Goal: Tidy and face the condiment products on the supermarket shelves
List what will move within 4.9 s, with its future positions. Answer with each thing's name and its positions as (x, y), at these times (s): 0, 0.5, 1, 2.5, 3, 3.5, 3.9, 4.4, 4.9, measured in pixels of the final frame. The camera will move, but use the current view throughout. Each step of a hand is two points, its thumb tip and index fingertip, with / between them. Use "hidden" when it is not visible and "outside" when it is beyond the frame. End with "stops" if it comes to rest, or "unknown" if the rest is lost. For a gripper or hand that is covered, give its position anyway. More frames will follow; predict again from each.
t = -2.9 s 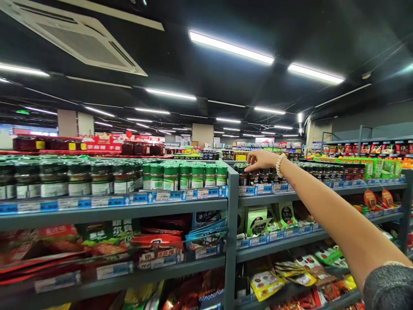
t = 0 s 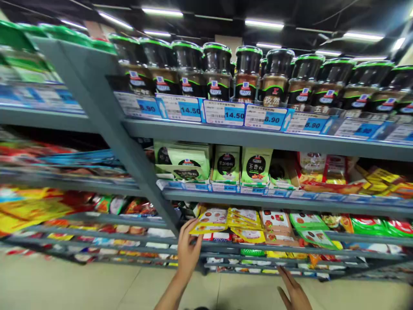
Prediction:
yellow seasoning packets with white label: (210, 220) (219, 211) hidden (218, 209) stops
yellow seasoning packets with food picture: (245, 224) (245, 224) (245, 224) (240, 215) (244, 214) stops
pinkish-brown seasoning packets: (277, 227) (277, 227) (277, 227) (274, 221) (277, 219) (280, 218) (279, 217) (277, 215) (277, 214)
light green seasoning packets: (311, 229) (311, 229) (311, 229) (311, 229) (311, 229) (311, 229) (312, 229) (308, 223) (303, 217)
left hand: (201, 231)/(197, 221) (210, 198)/(211, 200) (229, 198)/(227, 192) (262, 218)/(271, 211) unknown
right hand: (282, 287)/(275, 267) (266, 274)/(259, 261) (260, 243)/(269, 229) (288, 229)/(281, 222) (339, 265)/(342, 252) (344, 272)/(349, 257) (329, 242)/(326, 223) unknown

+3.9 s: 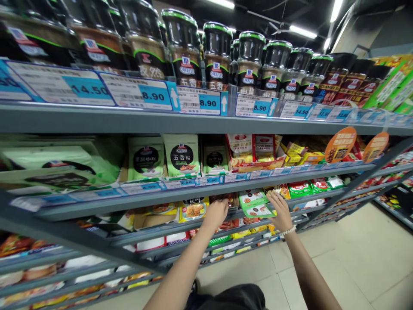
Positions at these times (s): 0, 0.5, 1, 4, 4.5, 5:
pinkish-brown seasoning packets: (227, 201) (226, 200) (224, 199) (196, 207) hidden hidden
light green seasoning packets: (256, 204) (252, 199) (250, 195) (214, 206) hidden hidden

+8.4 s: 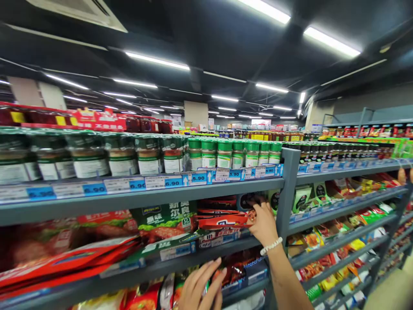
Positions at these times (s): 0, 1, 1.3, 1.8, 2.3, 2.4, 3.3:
red and black seasoning packets: (221, 220) (218, 216) stops
dark green marinade packets: (165, 228) (165, 228) (165, 228) (165, 228) (169, 221) (164, 220) (147, 227)
left hand: (215, 275)/(227, 264) (220, 244)/(221, 224) (232, 220)/(224, 215) (232, 240)/(237, 232) (173, 237)/(170, 215) (172, 235)/(170, 213) (22, 286)/outside
right hand: (245, 213)/(248, 203) (225, 199)/(226, 195) (238, 205)/(243, 195) (245, 218)/(243, 209) (183, 237)/(180, 213) (178, 232)/(178, 211) (152, 246)/(154, 239)

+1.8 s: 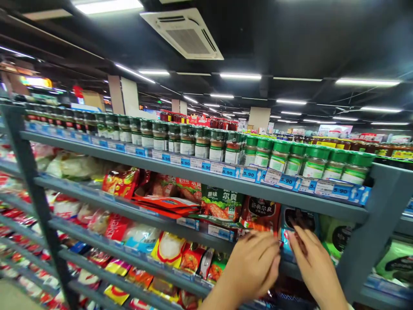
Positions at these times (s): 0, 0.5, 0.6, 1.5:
dark green marinade packets: (221, 208) (219, 204) (216, 202) (204, 201)
left hand: (270, 255)/(276, 249) (218, 219)/(220, 200) (218, 217)/(221, 198) (151, 207)/(129, 185)
right hand: (289, 238)/(289, 226) (225, 224)/(228, 202) (223, 217)/(227, 198) (204, 218)/(206, 213)

